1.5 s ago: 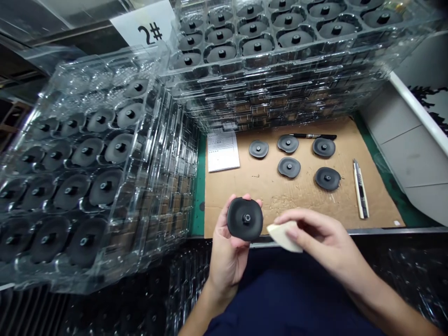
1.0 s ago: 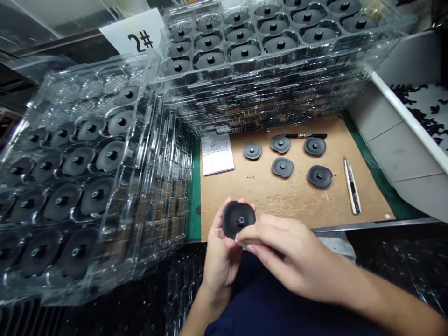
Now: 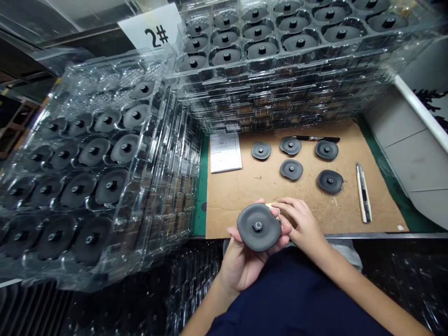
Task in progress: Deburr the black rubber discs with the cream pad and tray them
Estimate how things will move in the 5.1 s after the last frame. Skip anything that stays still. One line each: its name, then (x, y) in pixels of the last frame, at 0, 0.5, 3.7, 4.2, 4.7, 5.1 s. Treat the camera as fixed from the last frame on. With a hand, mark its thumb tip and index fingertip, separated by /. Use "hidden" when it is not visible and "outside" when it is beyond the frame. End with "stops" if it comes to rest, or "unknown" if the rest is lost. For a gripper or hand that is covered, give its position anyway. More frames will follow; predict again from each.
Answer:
black rubber disc: (258, 227) (269, 224) hidden (286, 236) (258, 221) (232, 203)
cream wedge-shaped pad: (272, 205) hidden (269, 209) (269, 209) (271, 215) (272, 220)
left hand: (233, 224)/(258, 203) (280, 241)/(245, 209) unknown
right hand: (281, 217)/(272, 207) (296, 224)/(288, 207) unknown

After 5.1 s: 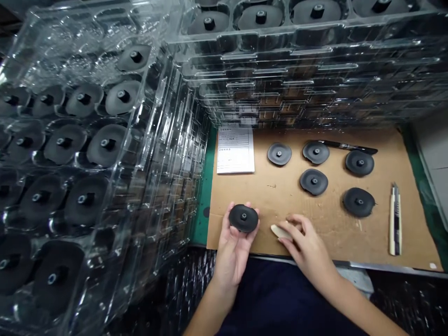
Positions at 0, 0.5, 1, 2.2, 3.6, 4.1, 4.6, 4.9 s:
black rubber disc: (244, 217) (247, 216) (247, 214) (243, 212) (314, 275) (313, 286) (312, 297) (282, 253)
cream wedge-shaped pad: (281, 231) (255, 213) (260, 209) (261, 222) (288, 276) (291, 241) (293, 232) (294, 229)
left hand: (234, 224)/(234, 205) (246, 222)/(238, 206) (244, 222)/(238, 205) (239, 218)/(235, 202) (328, 302)/(303, 237) unknown
right hand: (284, 238)/(277, 226) (263, 215)/(255, 211) (261, 216)/(253, 213) (264, 223)/(257, 220) (351, 325)/(331, 318) (358, 309)/(327, 303) (343, 286)/(316, 273) (300, 240)/(295, 225)

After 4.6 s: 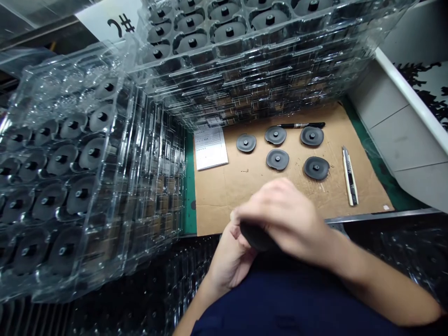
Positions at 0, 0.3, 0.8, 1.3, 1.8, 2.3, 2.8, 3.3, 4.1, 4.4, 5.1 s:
black rubber disc: (258, 236) (238, 212) (239, 210) (237, 221) (246, 220) (249, 228) (246, 222) (254, 232) (237, 218) (242, 219) (239, 222)
cream wedge-shaped pad: (267, 208) (272, 208) (273, 202) (231, 238) (250, 202) (267, 217) (278, 225) (253, 211) (269, 218) (271, 191) (225, 205)
left hand: (252, 232)/(245, 199) (225, 219)/(231, 194) (227, 218)/(231, 194) (238, 234)/(231, 198) (235, 236)/(234, 197) (229, 229)/(248, 205) (225, 230)/(248, 199) (242, 231)/(255, 216) (219, 231)/(235, 198) (227, 231)/(241, 198) (235, 223)/(238, 203)
right hand: (261, 213)/(242, 208) (270, 210)/(265, 199) (272, 205)/(263, 195) (243, 240)/(224, 230) (266, 221)/(249, 206) (250, 214)/(234, 215) (277, 218)/(269, 214) (259, 219)/(240, 216) (270, 212)/(262, 209) (271, 199)/(259, 188) (245, 211)/(228, 204)

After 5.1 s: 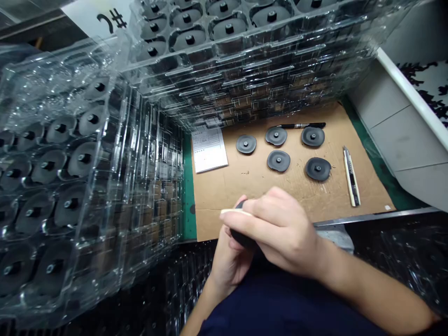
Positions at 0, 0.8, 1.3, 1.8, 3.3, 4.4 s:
cream wedge-shaped pad: (230, 213) (236, 242) (252, 204) (264, 189) (258, 189) (229, 211)
left hand: (240, 230)/(242, 208) (244, 229)/(237, 202) (243, 234)/(238, 201) (232, 235)/(247, 205) (232, 236)/(250, 207) unknown
right hand: (251, 219)/(233, 212) (246, 243)/(228, 235) (269, 221)/(251, 216) (272, 194)/(258, 192) (263, 196)/(251, 192) (253, 238)/(235, 224)

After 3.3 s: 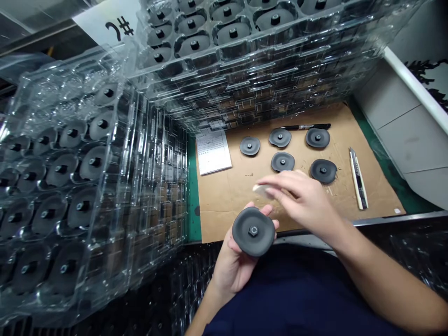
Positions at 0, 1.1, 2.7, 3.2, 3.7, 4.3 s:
black rubber disc: (253, 231) hidden (257, 243) (244, 230) (249, 217) (250, 231)
cream wedge-shaped pad: (262, 190) (234, 214) hidden (273, 205) (231, 234) (254, 215)
right hand: (268, 197)/(255, 194) (258, 241)/(239, 227) (259, 232)/(239, 236) (277, 203)/(267, 201) (256, 243)/(237, 230) (282, 218)/(259, 218)

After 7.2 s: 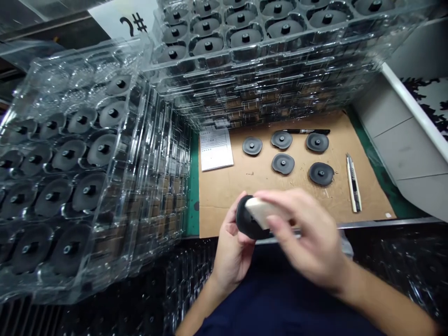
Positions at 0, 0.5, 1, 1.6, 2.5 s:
black rubber disc: (252, 218) (250, 219) (254, 217) (255, 228) (259, 221)
cream wedge-shaped pad: (265, 212) (263, 230) (240, 236) (258, 198) (260, 198)
left hand: (252, 228)/(243, 198) (255, 237)/(245, 195) (255, 226)/(259, 206) (234, 231)/(256, 203) (268, 240)/(228, 199)
right hand: (274, 225)/(260, 205) (272, 237)/(255, 229) (252, 239)/(232, 235) (271, 204)/(261, 198) (278, 214)/(266, 212)

